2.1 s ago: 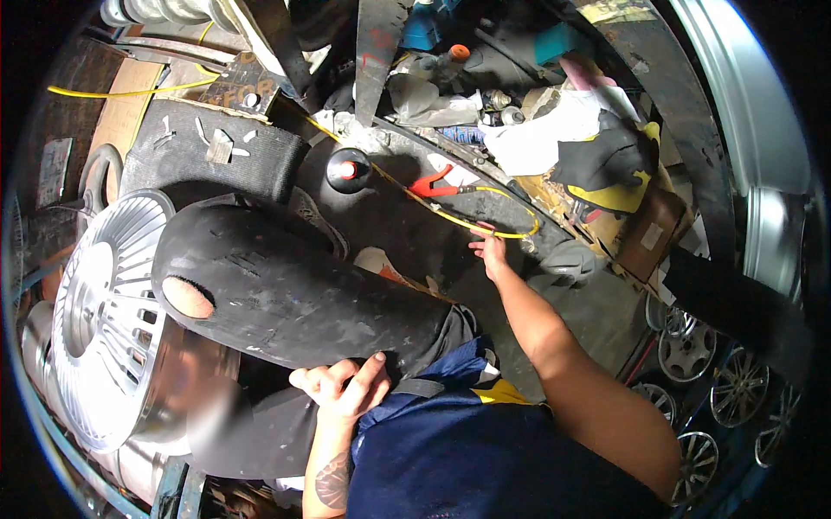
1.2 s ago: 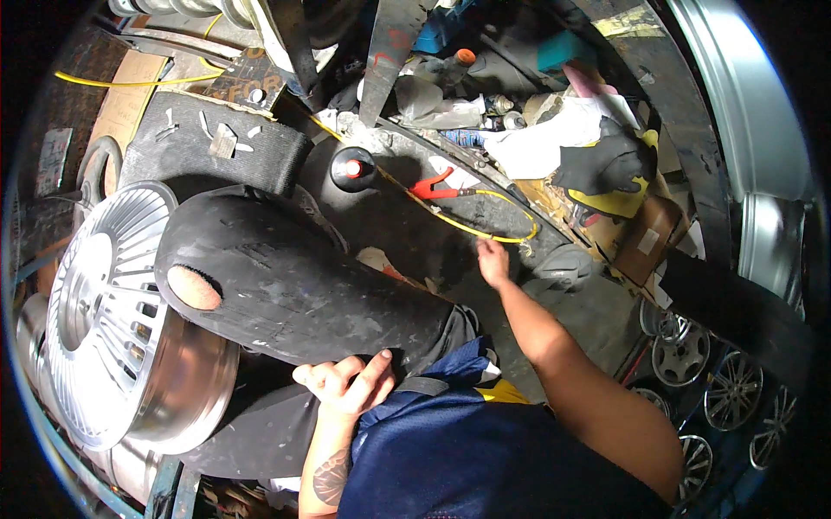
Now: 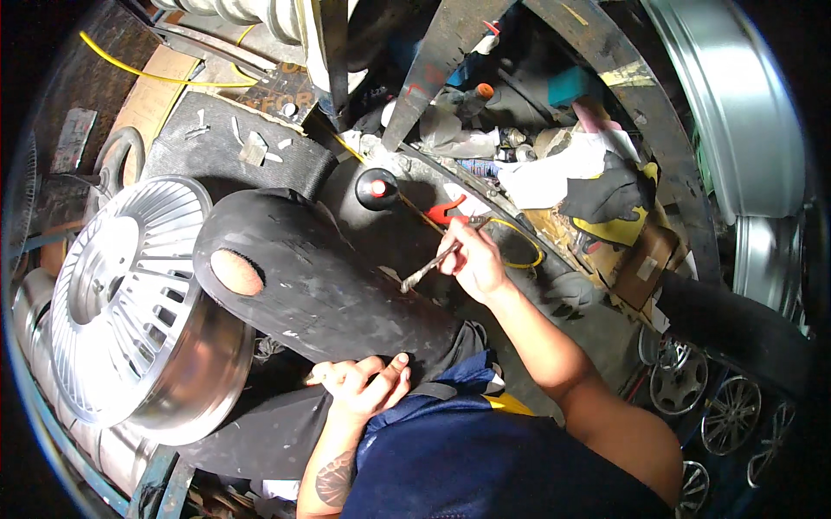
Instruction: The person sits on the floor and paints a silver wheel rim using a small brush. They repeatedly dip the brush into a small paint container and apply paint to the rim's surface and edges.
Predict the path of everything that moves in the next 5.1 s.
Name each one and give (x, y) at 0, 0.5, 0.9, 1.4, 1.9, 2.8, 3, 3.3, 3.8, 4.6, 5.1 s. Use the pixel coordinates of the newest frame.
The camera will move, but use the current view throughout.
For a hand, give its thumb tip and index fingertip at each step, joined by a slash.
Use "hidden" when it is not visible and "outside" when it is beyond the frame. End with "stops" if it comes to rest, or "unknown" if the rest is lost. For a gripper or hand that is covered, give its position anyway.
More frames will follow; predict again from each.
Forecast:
small brown-handled paintbrush: (441, 257) (476, 220) (466, 215) (518, 229) (500, 242) (443, 281) (444, 284) (450, 281) (443, 284) hidden (161, 74)
pale pink rag: (469, 201) (469, 201) (469, 201) (475, 229) (632, 235) (628, 271) stops
left hand: (398, 367)/(401, 364) (404, 369)/(406, 362) (406, 369)/(409, 361) (402, 366)/(404, 356) (399, 376)/(388, 375) (379, 372)/(375, 362) (387, 367)/(382, 341) (381, 362)/(370, 329) (366, 372)/(365, 359) unknown
right hand: (456, 225)/(446, 245) (478, 218)/(478, 226) (465, 225)/(466, 215) (508, 226)/(499, 227) (653, 231)/(650, 234) (476, 238)/(450, 264) (477, 243)/(454, 266) (486, 239)/(462, 262) (491, 247)/(463, 270) unknown

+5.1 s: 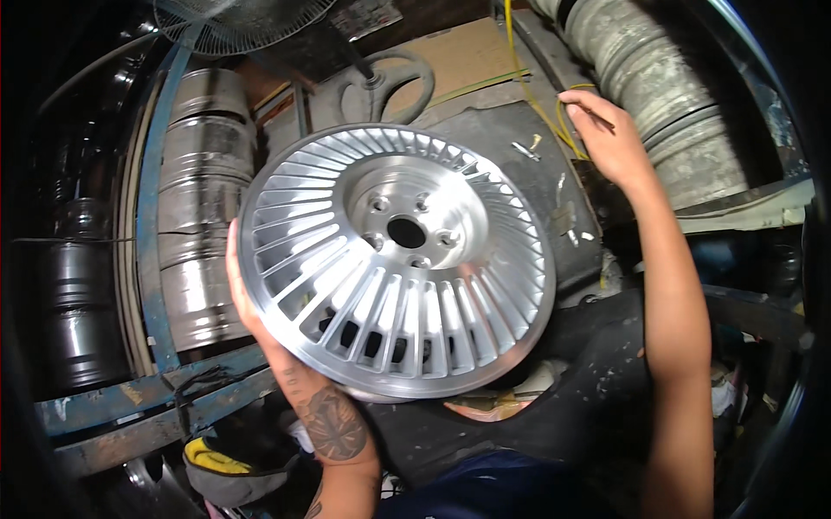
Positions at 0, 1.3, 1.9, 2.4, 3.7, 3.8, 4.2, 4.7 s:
silver multi-spoke wheel rim: (396, 259) (399, 271) (400, 265) (397, 277) stops
small brown-handled paintbrush: (588, 113) hidden (582, 168) (393, 406) (631, 484) (626, 447) (618, 440) (587, 506)
small metal cap of silver paint: hidden hidden (557, 176) (314, 446) (454, 465) (456, 445) (475, 429) (481, 428)
left hand: (250, 255)/(237, 220) (255, 278)/(241, 247) (257, 280)/(246, 253) (338, 401)/(298, 366) (467, 454)/(437, 414) (471, 440)/(437, 402) (484, 436)/(452, 405) (487, 433)/(457, 405)
right hand: (571, 108)/(565, 100) (608, 204)/(605, 200) (567, 184)/(568, 158) (376, 418)/(335, 395) (614, 507)/(558, 458) (613, 464)/(558, 431) (605, 463)/(559, 421) (507, 505)/(515, 452)

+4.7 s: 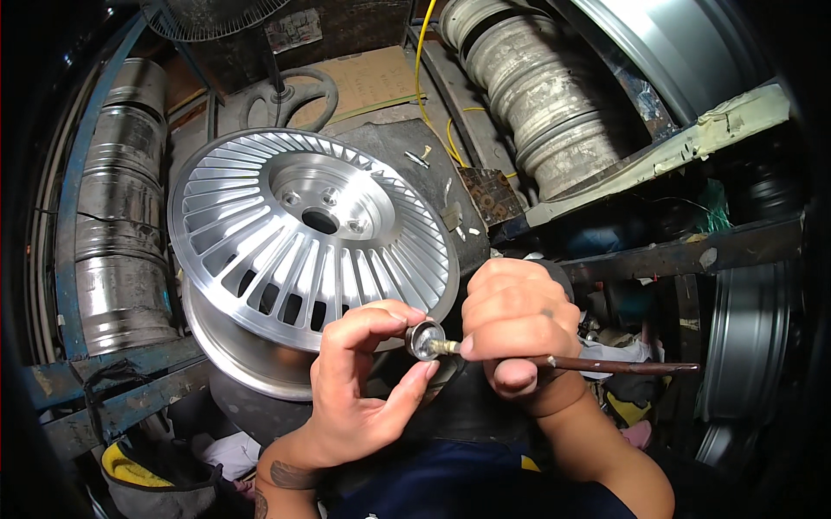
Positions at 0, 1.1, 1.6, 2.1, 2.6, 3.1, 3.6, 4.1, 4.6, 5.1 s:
small brown-handled paintbrush: (565, 362) (553, 282) (554, 288) (557, 294) (555, 352) (563, 351) (564, 341) (564, 292) (546, 283) (547, 282)
left hand: (426, 366)/(398, 320) (432, 368)/(404, 321) (435, 367)/(406, 319) (436, 366)/(406, 322) (436, 361)/(413, 322) stops
right hand: (488, 387)/(470, 342) (552, 286)/(507, 287) (573, 289)/(521, 290) (581, 313)/(526, 301) (522, 379)/(501, 337) (509, 372)/(498, 333) (540, 373)/(513, 318) (583, 293)/(542, 289) (560, 280)/(527, 281) (561, 284)/(530, 285)

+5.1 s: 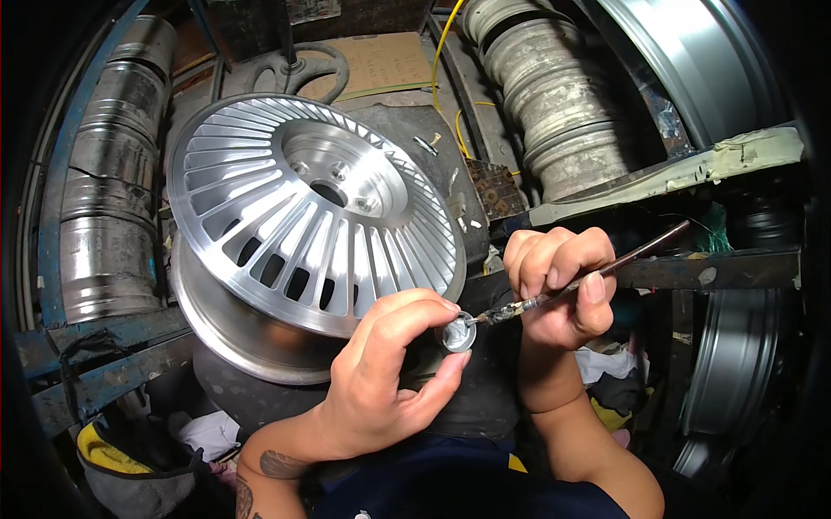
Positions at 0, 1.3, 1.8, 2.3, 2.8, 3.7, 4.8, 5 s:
silver multi-spoke wheel rim: (314, 234) (314, 234) (314, 234) (314, 234) (314, 234) (308, 234) (301, 273) (300, 270)
small brown-handled paintbrush: (579, 279) (578, 264) (574, 260) (564, 256) (565, 249) (473, 194) (448, 216) (460, 208)
small metal cap of silver paint: (457, 332) hidden (458, 334) (458, 335) (436, 328) (153, 145) (131, 198) (137, 186)
right hand: (595, 282)/(560, 280) (593, 249)/(558, 261) (589, 243)/(551, 262) (585, 231)/(548, 255) (586, 225)/(551, 246) (488, 181)/(461, 187) (428, 229)/(411, 259) (439, 222)/(423, 251)

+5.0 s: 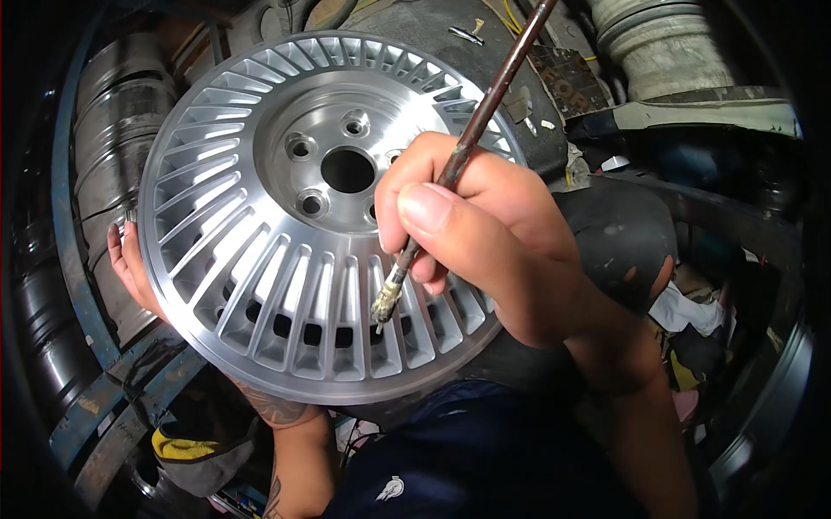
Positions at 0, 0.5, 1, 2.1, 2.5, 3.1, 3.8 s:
silver multi-spoke wheel rim: (331, 218) (315, 201) (316, 209) (297, 174) (296, 173) (305, 176) (298, 175)
small brown-handled paintbrush: (460, 158) (520, 137) (538, 113) (459, 135) (448, 145) (437, 225) (290, 173)
small metal cap of silver paint: (127, 222) (122, 182) (119, 201) (115, 205) (128, 237) (135, 199) (140, 199)
left hand: (131, 218)/(128, 207) (124, 181)/(128, 168) (116, 201)/(119, 188) (122, 213)/(112, 216) (129, 238)/(115, 249) (136, 201)/(123, 207) (139, 198)/(126, 208)
right hand: (409, 205)/(401, 246) (484, 147)/(444, 196) (490, 151)/(470, 183) (453, 115)/(445, 144) (443, 118)/(443, 150) (429, 199)/(432, 233) (274, 196)/(299, 223)

